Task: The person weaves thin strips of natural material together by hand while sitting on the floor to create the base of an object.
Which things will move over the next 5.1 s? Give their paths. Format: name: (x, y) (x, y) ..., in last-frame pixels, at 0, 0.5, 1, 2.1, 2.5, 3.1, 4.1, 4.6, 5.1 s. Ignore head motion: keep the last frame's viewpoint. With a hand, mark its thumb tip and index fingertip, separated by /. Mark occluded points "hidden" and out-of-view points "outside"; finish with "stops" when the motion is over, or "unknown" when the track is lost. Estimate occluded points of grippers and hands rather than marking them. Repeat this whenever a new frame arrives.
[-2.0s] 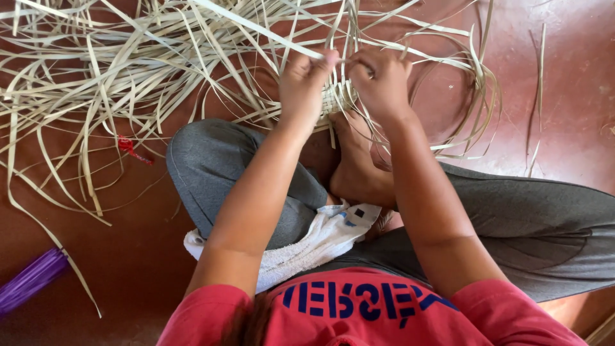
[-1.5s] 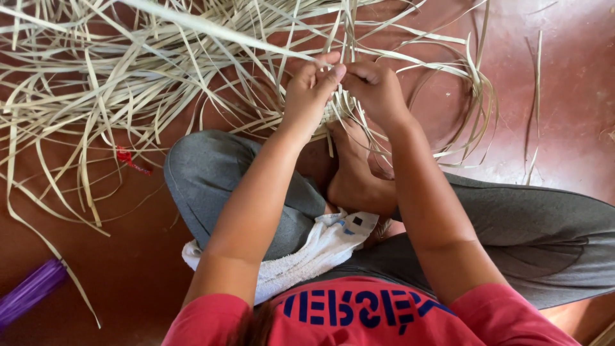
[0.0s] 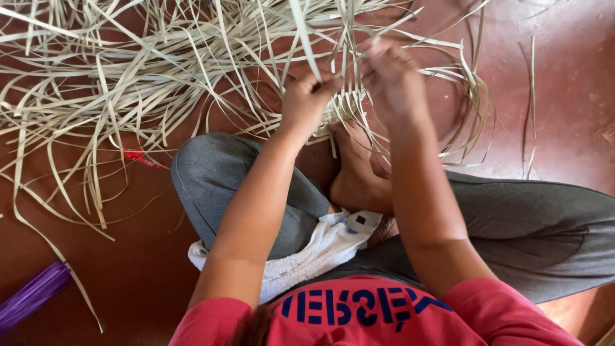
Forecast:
long pale palm strip: (312, 62) (262, 81) (327, 66) (309, 64) (301, 67) (277, 70) (314, 79) (302, 65) (339, 81)
left hand: (341, 82)/(341, 83) (282, 80)/(310, 53) (288, 68)/(296, 70) (323, 83)/(333, 84) (279, 60)/(290, 55) (297, 73)/(311, 60) (310, 80)/(310, 70) (295, 69)/(288, 39) (337, 93)/(334, 85)
right hand: (374, 46)/(372, 45) (438, 39)/(442, 41) (405, 62)/(412, 53) (339, 61)/(338, 67) (388, 83)/(386, 92) (320, 86)/(323, 83) (356, 78)/(350, 64) (349, 82)/(353, 82) (357, 81)/(362, 82)

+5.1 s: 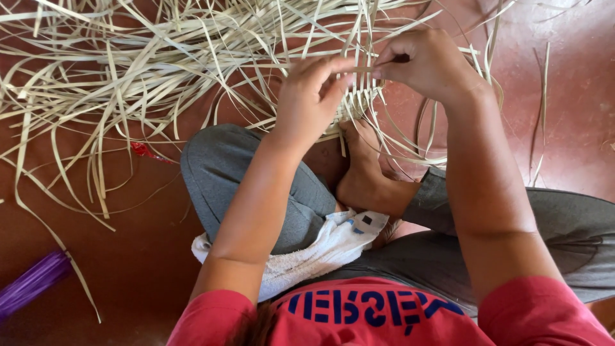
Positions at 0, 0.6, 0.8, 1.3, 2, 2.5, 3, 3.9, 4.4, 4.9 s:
long pale palm strip: (357, 69) (356, 77) (350, 84) (337, 86) (335, 88) (333, 89) (320, 94) (318, 98) (326, 93) hidden
woven palm strip base: (354, 104) (354, 104) (354, 104) (354, 104) (354, 104) (354, 104) (324, 96) (315, 102) (319, 94) (314, 101)
left hand: (355, 81)/(353, 73) (338, 82)/(339, 89) (334, 85)/(326, 94) (313, 90)/(315, 97) (306, 89)/(313, 91) (308, 90)/(316, 93) (305, 94)/(311, 91) (309, 91)/(314, 93) (311, 90)/(313, 88) (321, 94)/(323, 95)
right hand: (375, 71)/(380, 72) (380, 71)/(381, 74) (376, 80)/(380, 82) (366, 80)/(368, 80) (369, 82)/(379, 83) (368, 76)/(369, 76) (323, 89)/(327, 79) (321, 105)/(322, 102) (335, 70)/(340, 80) (333, 96)/(338, 99)

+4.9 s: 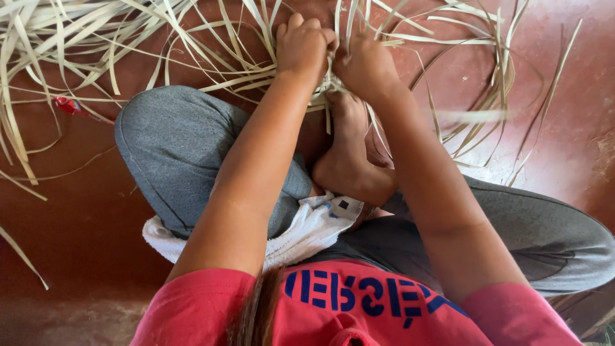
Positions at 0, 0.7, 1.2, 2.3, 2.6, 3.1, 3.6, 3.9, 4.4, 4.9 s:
woven palm strip base: (330, 77) (331, 74) (334, 71) (343, 73) (341, 75) (338, 77) (336, 80) (337, 79) (347, 77) (342, 74)
left hand: (330, 55)/(332, 57) (309, 48)/(314, 54) (309, 50)/(320, 55) (316, 57)/(333, 50) (323, 52)/(332, 55) (324, 53)/(331, 55) (316, 54)/(335, 50) (331, 50)/(335, 52) (331, 48)/(337, 54) (340, 53)/(335, 48)
right hand: (345, 62)/(351, 66) (335, 40)/(335, 52) (335, 35)/(336, 49) (351, 38)/(338, 32) (345, 45)/(346, 48) (347, 58)/(345, 54) (346, 77)/(347, 73) (344, 83)/(348, 74) (362, 53)/(371, 61) (356, 59)/(360, 48)

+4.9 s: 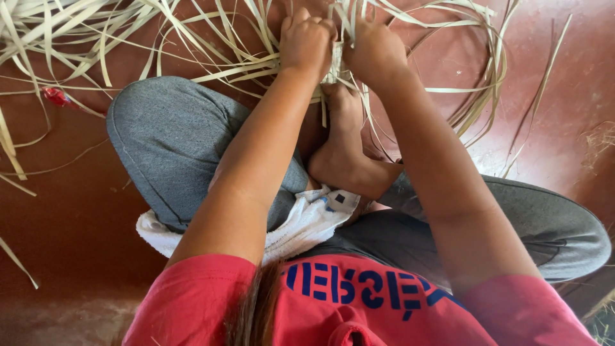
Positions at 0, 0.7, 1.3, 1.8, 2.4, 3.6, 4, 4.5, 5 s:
woven palm strip base: (335, 65) (342, 65) (346, 62) (340, 65) (351, 61) (344, 64) stops
left hand: (334, 43)/(329, 39) (326, 50)/(334, 44) (327, 42)/(337, 45) (338, 40)/(337, 37) (335, 47)/(339, 42) (341, 27)/(338, 38) (333, 38)/(344, 33) (337, 39)/(340, 41) (325, 43)/(343, 40)
right hand: (350, 49)/(353, 39) (346, 20)/(356, 18) (343, 12)/(353, 8) (352, 66)/(352, 58) (359, 34)/(379, 38) (358, 36)/(351, 37) (353, 39)/(351, 32) (365, 50)/(360, 34) (361, 42)/(365, 26)

